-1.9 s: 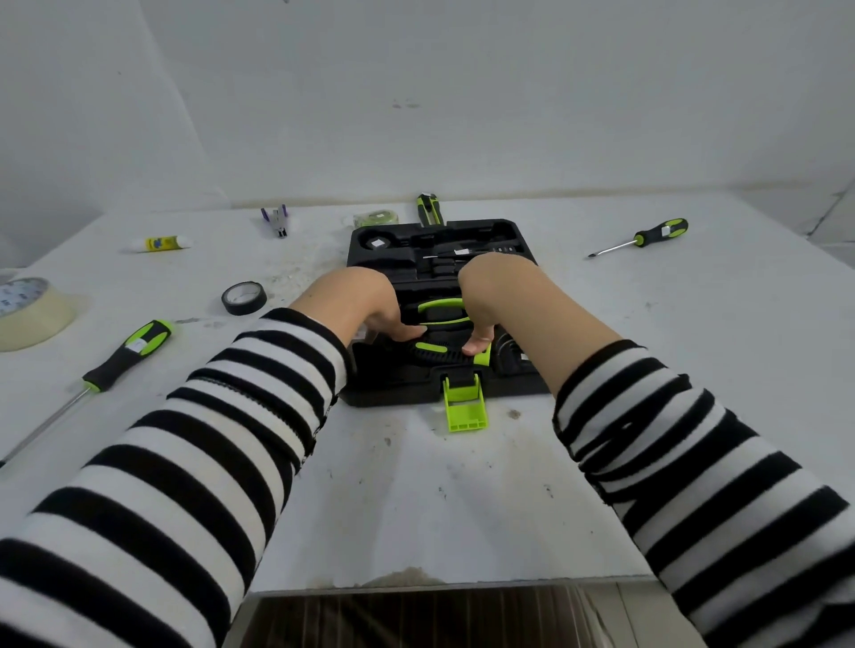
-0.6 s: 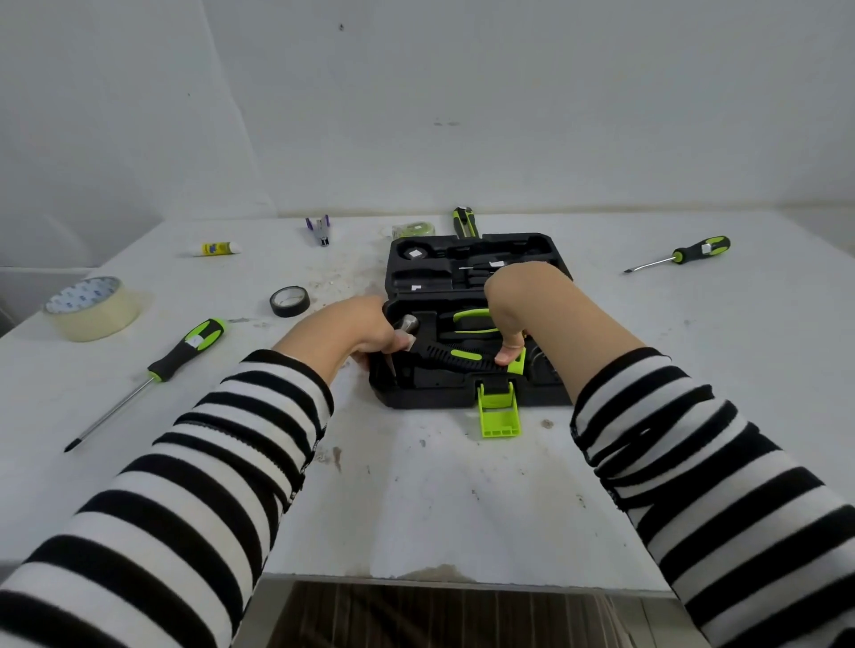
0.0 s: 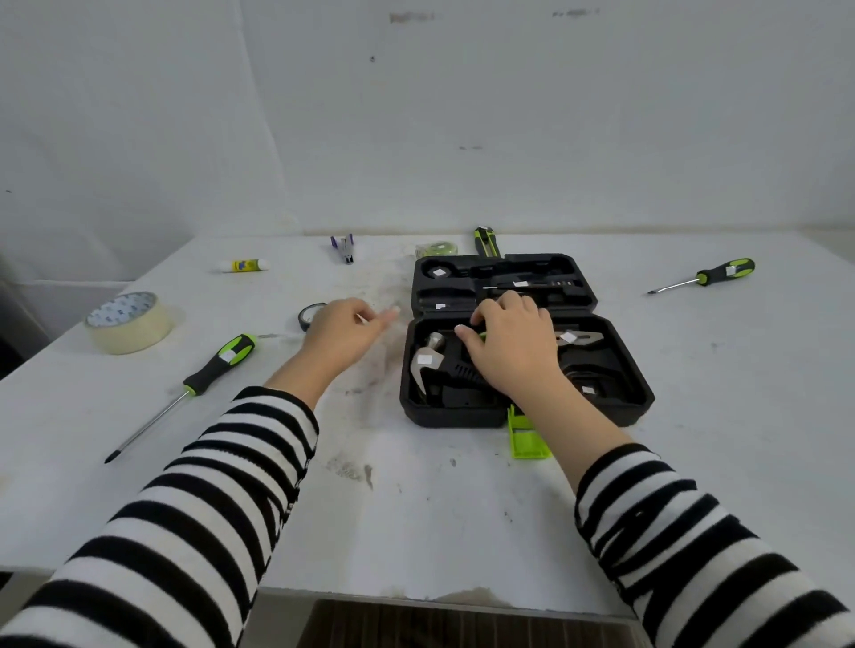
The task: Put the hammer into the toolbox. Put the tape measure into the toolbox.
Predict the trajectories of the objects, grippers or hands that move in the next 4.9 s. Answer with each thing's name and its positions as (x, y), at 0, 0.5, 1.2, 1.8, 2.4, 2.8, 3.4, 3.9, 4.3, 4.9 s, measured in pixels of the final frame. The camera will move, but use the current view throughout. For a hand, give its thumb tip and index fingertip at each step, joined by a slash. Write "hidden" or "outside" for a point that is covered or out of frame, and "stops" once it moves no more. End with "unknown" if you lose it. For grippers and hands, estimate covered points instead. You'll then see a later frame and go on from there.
roll of black electrical tape: (313, 317) (328, 311) (440, 261) (446, 264) stops
green tape measure: (437, 250) (437, 250) (437, 250) (437, 250) (443, 249) (447, 248) (466, 229) (527, 279) (550, 310) (574, 361)
left hand: (394, 308)/(376, 324) (340, 316)/(318, 305) (447, 268)/(436, 242) (471, 274)/(446, 253) (464, 259)/(448, 251) (456, 247)/(433, 244) (486, 243)/(454, 202) (539, 299)/(503, 229) (487, 307)/(470, 302) (477, 313)/(456, 309)
right hand: (458, 322)/(479, 317) (463, 329)/(484, 303) (481, 302)/(493, 312) (481, 302)/(493, 311) (485, 303)/(492, 308) (486, 302)/(491, 305) (503, 286)/(506, 294) (522, 281)/(537, 271) (552, 305)/(549, 288) (571, 338)/(557, 336)

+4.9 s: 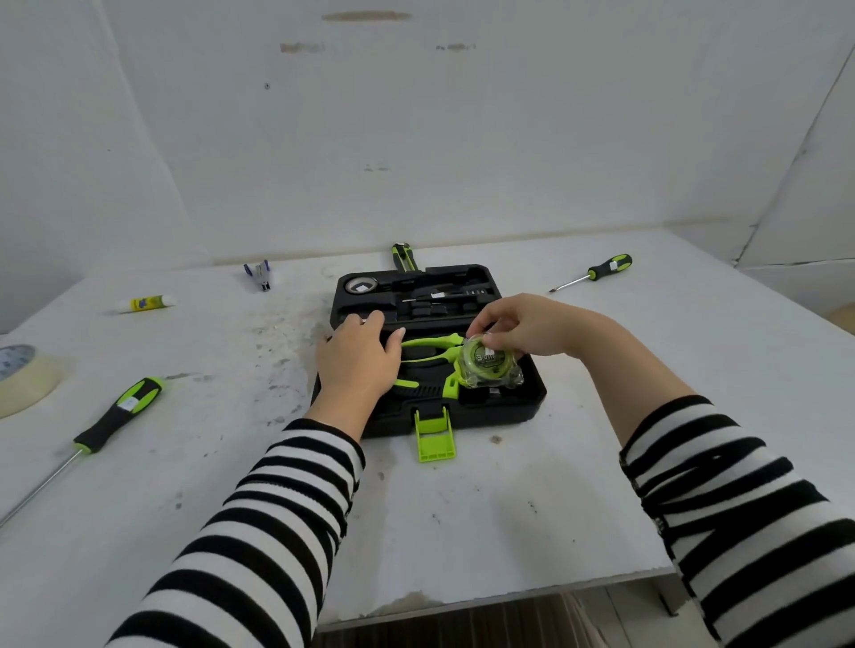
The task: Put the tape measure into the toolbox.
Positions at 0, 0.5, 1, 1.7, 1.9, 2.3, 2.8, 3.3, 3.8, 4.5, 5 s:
green tape measure: (488, 361) (489, 379) stops
left hand: (396, 326)/(377, 325) (388, 328)/(372, 324) (390, 328)/(372, 323) (480, 355)/(416, 319) (484, 355)/(418, 318) (481, 354)/(417, 317) (476, 350)/(417, 319) (479, 358)/(417, 317) (484, 379)/(423, 320) stops
right hand: (482, 340)/(469, 340) (478, 355)/(467, 354) (483, 363)/(464, 348) (489, 365)/(485, 356) (491, 362)/(482, 357) (488, 357)/(482, 357) (478, 352)/(476, 351) (483, 354)/(481, 355) (491, 377)/(484, 371) (498, 346)/(501, 341) (494, 379)/(499, 345)

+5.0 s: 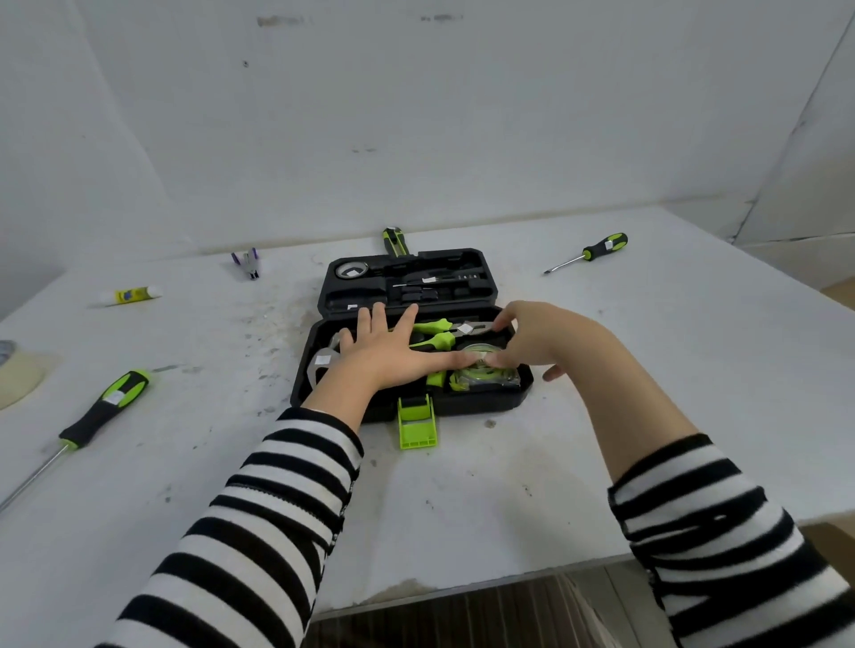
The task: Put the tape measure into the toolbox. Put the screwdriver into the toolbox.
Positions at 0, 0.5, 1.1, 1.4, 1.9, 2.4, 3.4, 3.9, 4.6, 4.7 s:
green tape measure: (482, 367) (479, 360) (477, 354) (478, 354) (467, 356) stops
black and green screwdriver: (589, 253) (589, 253) (589, 253) (591, 247) (473, 199) (378, 226) (401, 261) (372, 238) (386, 275) (388, 282)
left hand: (476, 360)/(416, 304) (473, 354)/(405, 304) (470, 344)/(403, 295) (468, 343)/(405, 295) (455, 339)/(399, 303) (375, 292)/(368, 314) (377, 292)/(370, 290) (368, 288)/(355, 299) (301, 285)/(311, 271) (305, 295)/(317, 280)
right hand: (487, 363)/(492, 328) (485, 354)/(495, 326) (558, 280)/(562, 257) (569, 273)/(559, 269) (478, 205)/(468, 209) (371, 180)/(360, 175) (458, 231)/(457, 235) (358, 266)/(370, 256) (431, 279)/(409, 272) (433, 288)/(412, 282)

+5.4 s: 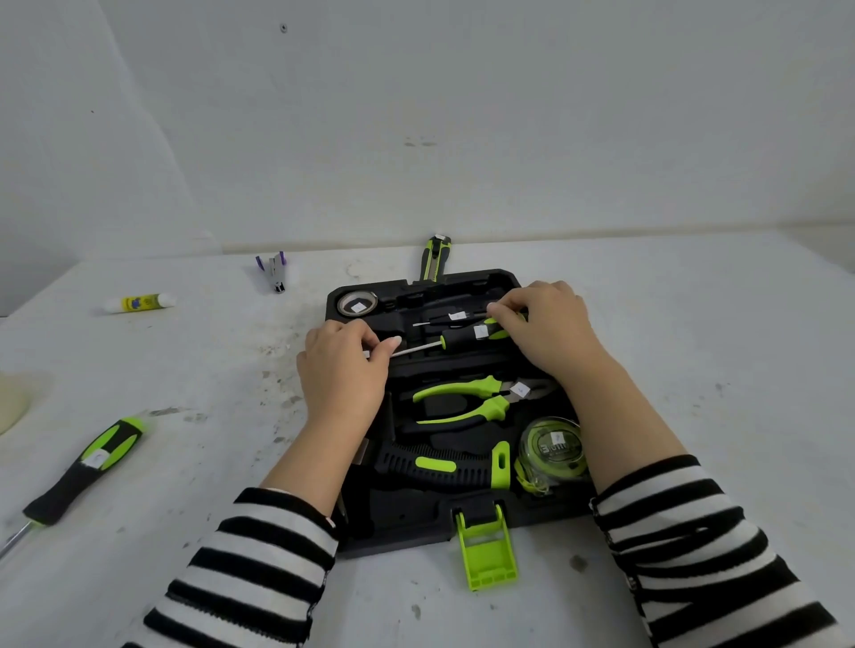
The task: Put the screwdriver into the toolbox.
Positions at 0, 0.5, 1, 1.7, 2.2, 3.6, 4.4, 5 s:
black and green screwdriver: (446, 342) (448, 340) (450, 340) (455, 346) (456, 347) (459, 333) (448, 343) (451, 256)
black toolbox with green latch: (445, 393) (445, 393) (445, 393) (445, 393) (445, 392) (444, 372) (450, 388) (450, 389)
left hand: (393, 330)/(376, 349) (364, 315)/(361, 337) (301, 318)/(321, 322) (353, 312)/(337, 315) (320, 325)/(319, 310) (291, 270)/(325, 274) (284, 263)/(330, 282) (294, 261)/(330, 289)
right hand: (493, 301)/(492, 310) (499, 306)/(501, 313) (471, 325)/(477, 326) (463, 326)/(473, 330) (464, 322)/(473, 330) (474, 311)/(550, 229) (408, 339)/(416, 335) (453, 209)/(454, 211)

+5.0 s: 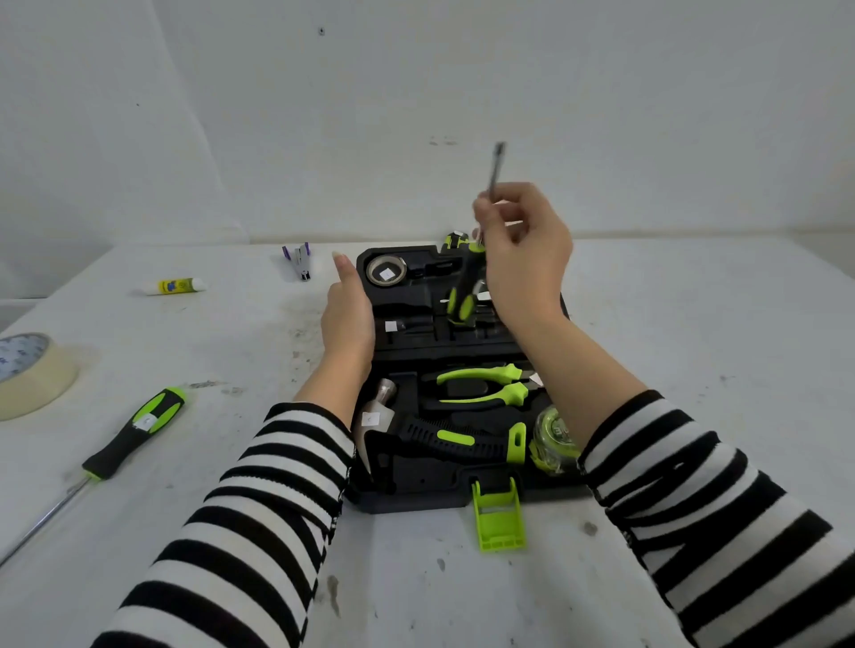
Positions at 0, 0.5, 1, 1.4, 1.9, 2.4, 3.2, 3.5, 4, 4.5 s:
black and green screwdriver: (478, 244) (435, 301) (440, 307) (440, 312) (440, 316) (438, 315) (439, 316) (440, 316) (441, 325) (439, 324)
left hand: (331, 246)/(357, 276) (370, 263)/(367, 286) (418, 297)/(360, 270) (406, 293)/(360, 268) (412, 291)/(371, 301) (390, 295)/(371, 296) (393, 295)/(372, 306) (393, 293)/(374, 308) (399, 302)/(356, 320) (405, 313)/(350, 310)
right hand: (482, 201)/(484, 203) (458, 278)/(473, 285) (504, 270)/(520, 276) (506, 289)/(558, 266) (502, 299)/(553, 276) (520, 298)/(556, 269) (513, 305)/(550, 271) (515, 305)/(553, 273) (491, 305)/(539, 278) (496, 311)/(522, 277)

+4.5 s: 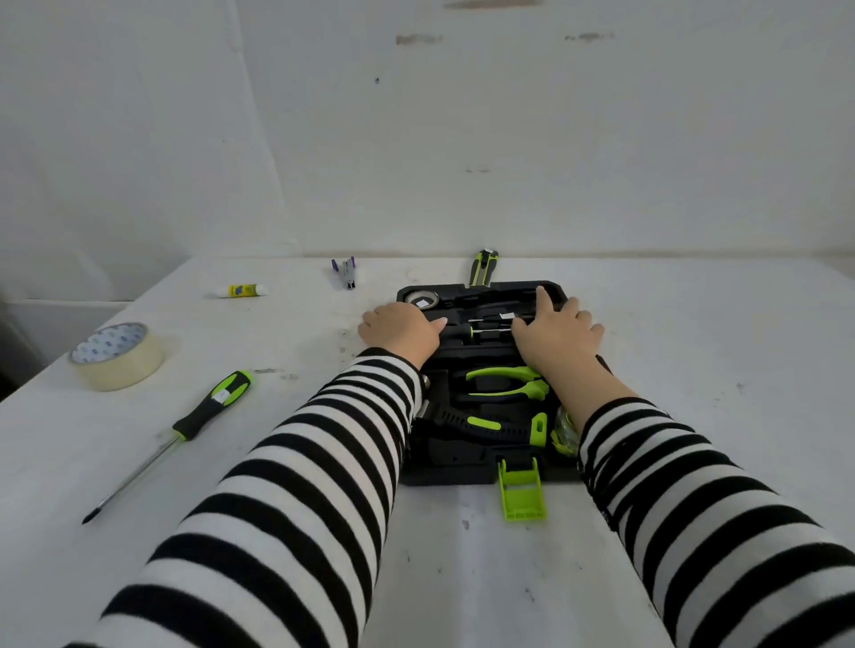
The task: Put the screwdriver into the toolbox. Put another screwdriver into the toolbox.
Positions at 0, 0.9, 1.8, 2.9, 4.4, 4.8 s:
black and green screwdriver: (180, 434) (180, 434) (388, 336) (508, 337) stops
left hand: (439, 317)/(390, 314) (321, 342)/(317, 331) (464, 315)/(448, 289) (455, 320)/(440, 327) (495, 336)/(470, 339) (508, 341)/(471, 342)
right hand: (521, 317)/(546, 288) (428, 341)/(438, 345) (476, 288)/(469, 294) (558, 318)/(563, 317) (555, 312)/(581, 316) (538, 315)/(576, 318)

